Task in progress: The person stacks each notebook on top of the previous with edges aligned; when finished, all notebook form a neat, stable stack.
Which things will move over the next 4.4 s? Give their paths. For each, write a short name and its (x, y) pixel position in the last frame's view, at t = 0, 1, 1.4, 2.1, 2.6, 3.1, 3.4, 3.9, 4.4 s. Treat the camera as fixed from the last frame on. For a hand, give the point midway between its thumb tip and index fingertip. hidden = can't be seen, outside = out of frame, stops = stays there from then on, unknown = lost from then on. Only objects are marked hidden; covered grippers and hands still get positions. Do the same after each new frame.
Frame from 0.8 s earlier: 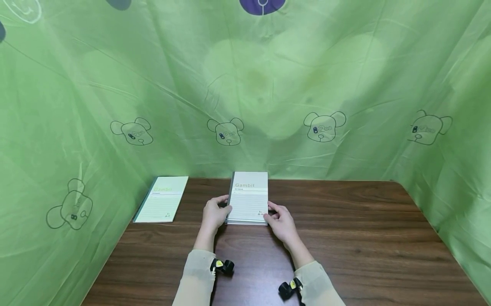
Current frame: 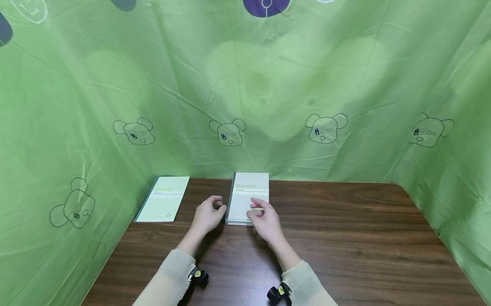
light green notebook with teal spine: (163, 199) (163, 199) (166, 198) (186, 207) (186, 208) (187, 209) (187, 207) (194, 196) hidden
left hand: (220, 203) (147, 201) (146, 208) (167, 218) (161, 216) (165, 219) (165, 217) (171, 206) unknown
right hand: (248, 207) (202, 209) (199, 213) (200, 219) (203, 220) (202, 217) (204, 215) (209, 207) unknown

